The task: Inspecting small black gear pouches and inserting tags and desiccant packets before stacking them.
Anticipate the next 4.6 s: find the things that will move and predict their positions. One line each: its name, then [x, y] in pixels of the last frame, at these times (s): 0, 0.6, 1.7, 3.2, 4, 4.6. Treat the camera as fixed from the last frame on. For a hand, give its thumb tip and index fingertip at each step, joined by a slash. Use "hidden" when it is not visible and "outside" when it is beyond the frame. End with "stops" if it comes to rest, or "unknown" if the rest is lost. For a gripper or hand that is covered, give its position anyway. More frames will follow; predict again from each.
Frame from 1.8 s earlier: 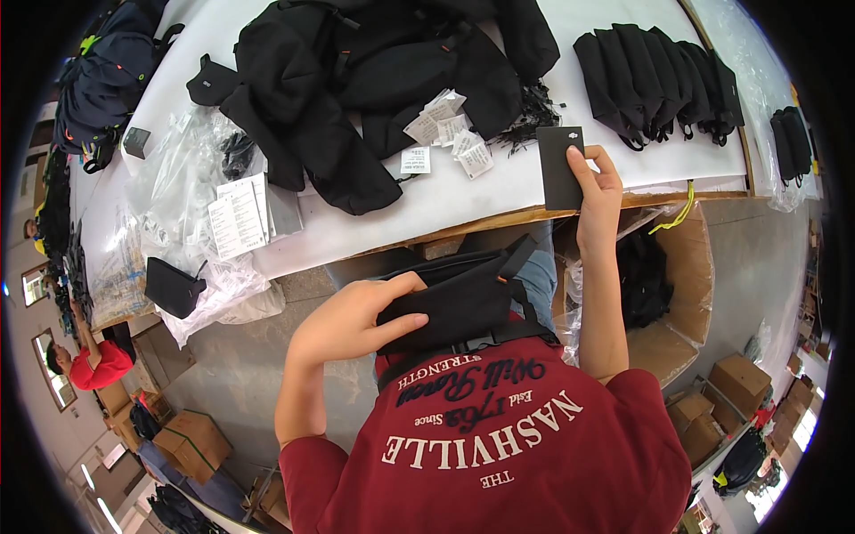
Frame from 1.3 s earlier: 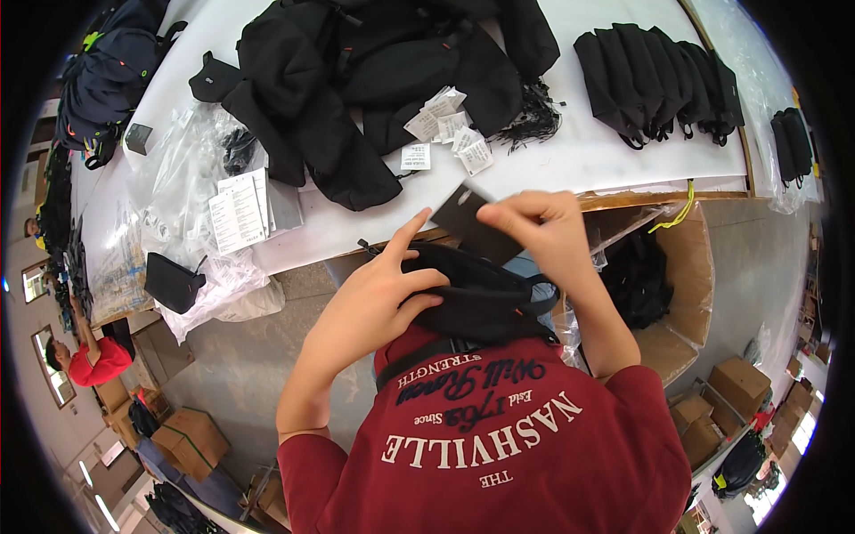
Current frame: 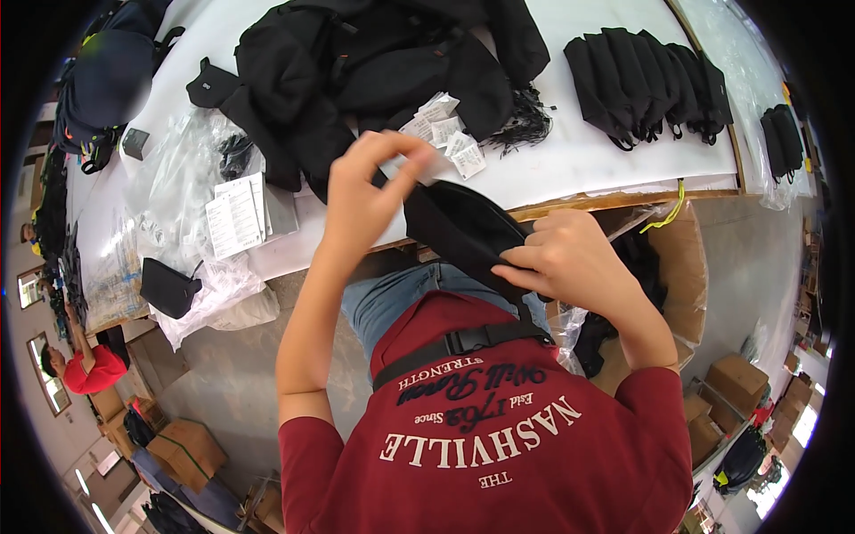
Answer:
black gear pouch: [465, 234] [373, 200] [352, 209] [361, 193] [432, 241] [719, 58]
white desiccant packet: [417, 163] [368, 182] hidden hidden hidden hidden
left hand: [416, 149]/[412, 143] [356, 239]/[394, 197] [333, 224]/[357, 200] [339, 191]/[373, 189] [380, 256]/[371, 226] [197, 230]/[204, 213]
right hand: [511, 270]/[524, 261] [440, 264]/[442, 240] [459, 220]/[466, 247] [439, 270]/[429, 239] [507, 239]/[492, 211] [721, 108]/[741, 99]

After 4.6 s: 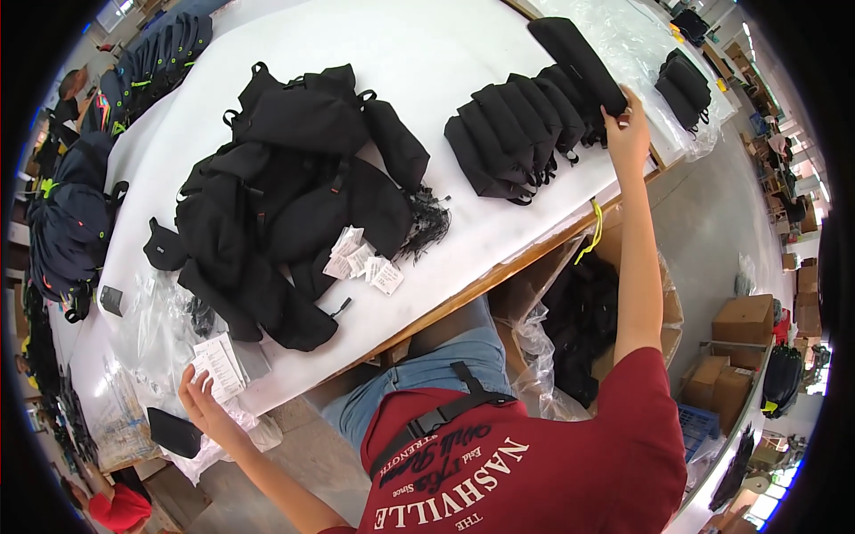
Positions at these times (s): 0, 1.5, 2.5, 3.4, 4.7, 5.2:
black gear pouch: [578, 64] [591, 97] stops
black and white folding hang tag: [216, 367] [215, 366] [196, 365] [317, 369] [347, 366] [350, 369]
black tag string: hidden hidden hidden [393, 215] [356, 350] [360, 351]
left hand: [188, 385]/[189, 369] [214, 369]/[193, 360] [188, 366]/[173, 368] [330, 365]/[314, 355] [353, 359]/[342, 353] [358, 367]/[351, 362]
right hand: [601, 110]/[618, 88] [513, 172]/[508, 159] [423, 162]/[412, 165] [384, 230]/[385, 219] [365, 353]/[370, 345] [368, 356]/[370, 344]

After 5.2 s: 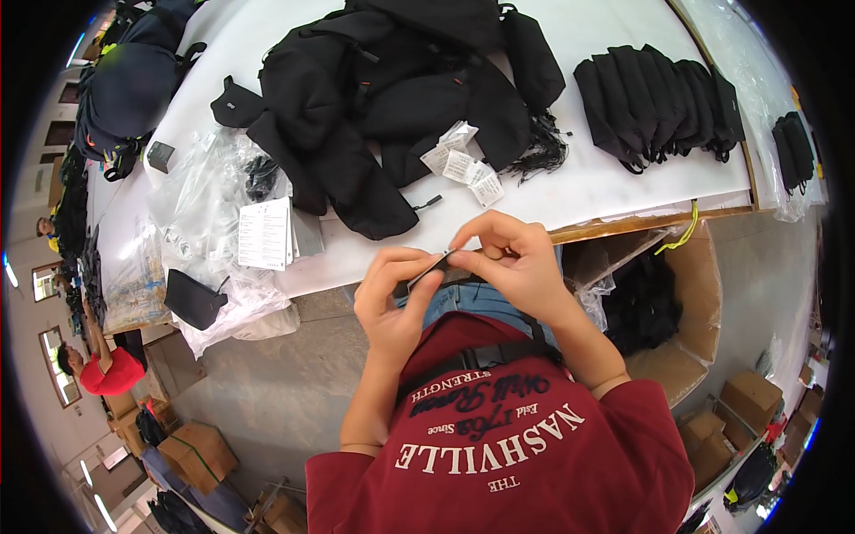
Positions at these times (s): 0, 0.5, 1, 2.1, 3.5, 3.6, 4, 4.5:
black and white folding hang tag: [426, 271] [446, 302] [463, 233] hidden [466, 234] [468, 234] [478, 261] hidden
black gear pouch: [414, 107] [414, 107] [409, 102] [417, 145] [412, 162] [413, 163] [413, 168] [447, 215]
black tag string: [449, 254] [441, 273] [475, 236] [446, 223] [455, 259] [458, 260] [455, 276] hidden
left hand: [438, 272]/[433, 263] [435, 272]/[437, 272] [400, 131]/[378, 116] [439, 235]/[441, 226] [451, 265]/[445, 263] [454, 269]/[448, 266] [461, 282]/[453, 278] [437, 244]/[446, 221]
right hand: [455, 262]/[462, 249] [450, 280]/[455, 269] [475, 245]/[478, 250] [461, 231]/[461, 224] [466, 252]/[470, 250] [468, 254]/[470, 250] [475, 233]/[474, 243] [475, 225]/[485, 218]

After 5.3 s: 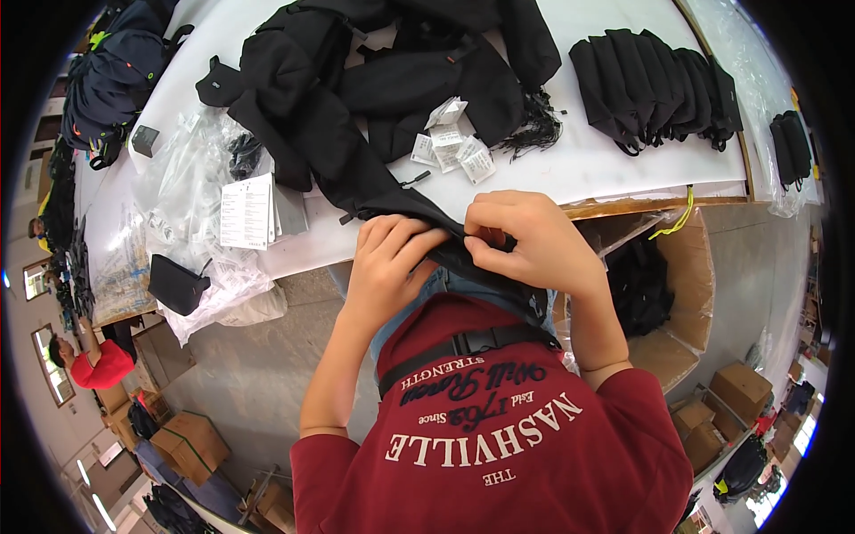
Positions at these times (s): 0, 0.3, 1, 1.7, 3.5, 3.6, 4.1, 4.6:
black gear pouch: [448, 240] [447, 249] [430, 267] [424, 300] [480, 262] [478, 246] [393, 223] [399, 228]
white desiccant packet: hidden hidden hidden [447, 138] [479, 160] [481, 221] [403, 211] hidden
left hand: [428, 257]/[436, 238] [425, 263]/[438, 248] [418, 296]/[415, 288] [406, 315]/[399, 314] [470, 187]/[454, 175] [466, 225]/[450, 208] [359, 261]/[385, 211] [398, 236]/[407, 209]
right hand: [477, 243]/[486, 236] [472, 252]/[481, 245] [487, 281]/[471, 237] [600, 218]/[597, 220] [521, 303]/[532, 290] [522, 287]/[533, 275] [453, 280]/[463, 261] [478, 219]/[463, 217]

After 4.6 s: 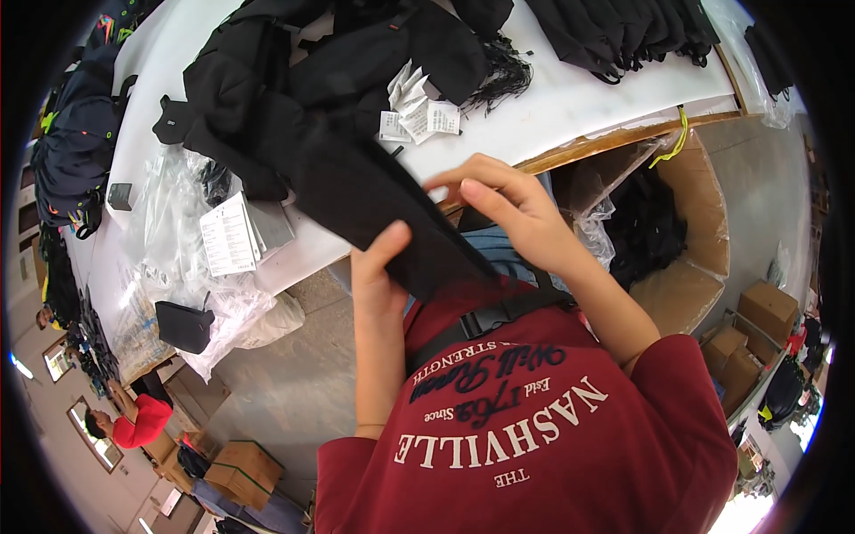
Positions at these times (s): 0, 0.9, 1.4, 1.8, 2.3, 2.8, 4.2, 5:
black gear pouch: [381, 214] [362, 199] [394, 182] [443, 211] [575, 20] [681, 2] [693, 10] outside
row of black pouches: [621, 29] [621, 29] [621, 29] [621, 29] [621, 29] [621, 29] [584, 9] [568, 18]
left hand: [380, 223]/[386, 191] [332, 181]/[361, 197] [347, 190]/[378, 163] [386, 232]/[348, 176] [301, 237]/[316, 200] [300, 236]/[332, 225] [322, 223]/[349, 220] [342, 213]/[367, 212]
right hand: [459, 184]/[443, 186] [447, 277]/[458, 260] [452, 240]/[414, 207] [492, 226]/[471, 187] [628, 66]/[631, 30] [665, 11]/[686, 10] [662, 26]/[664, 17] [671, 10]/[673, 8]

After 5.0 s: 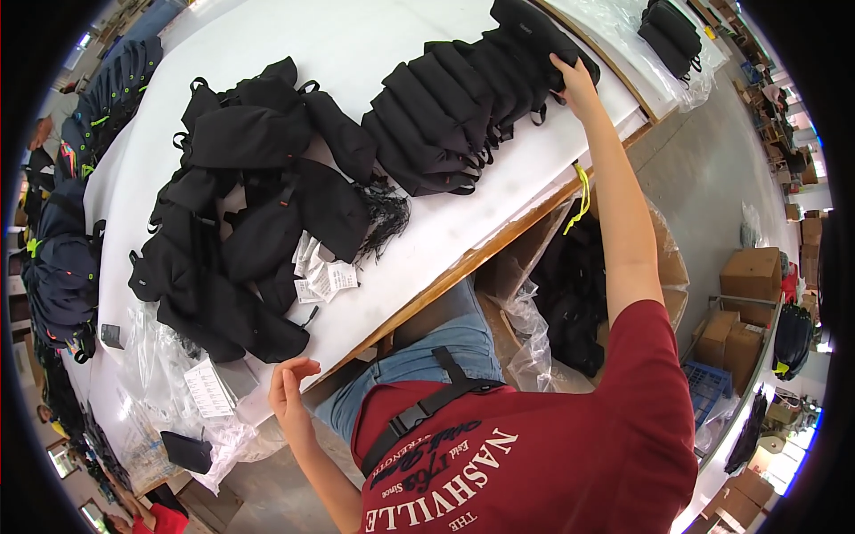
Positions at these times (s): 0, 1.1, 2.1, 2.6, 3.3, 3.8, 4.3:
black gear pouch: [545, 37] [554, 53] stops
black and white folding hang tag: [207, 390] [207, 390] [207, 390] [200, 396] [161, 418] [196, 394] [309, 377]
row of black pouches: [454, 109] [452, 106] [432, 112] stops
left hand: [283, 369]/[304, 362] [298, 365]/[318, 360] [188, 408]/[175, 408] [209, 396]/[191, 401] [162, 415]/[155, 422] [201, 383]/[186, 387] [300, 388]/[280, 382]
right hand: [549, 55]/[554, 48] [525, 85]/[526, 96] [413, 231]/[413, 223] [413, 168]/[419, 166] [419, 198]/[423, 194] [421, 213]/[427, 211] [317, 368]/[321, 354]

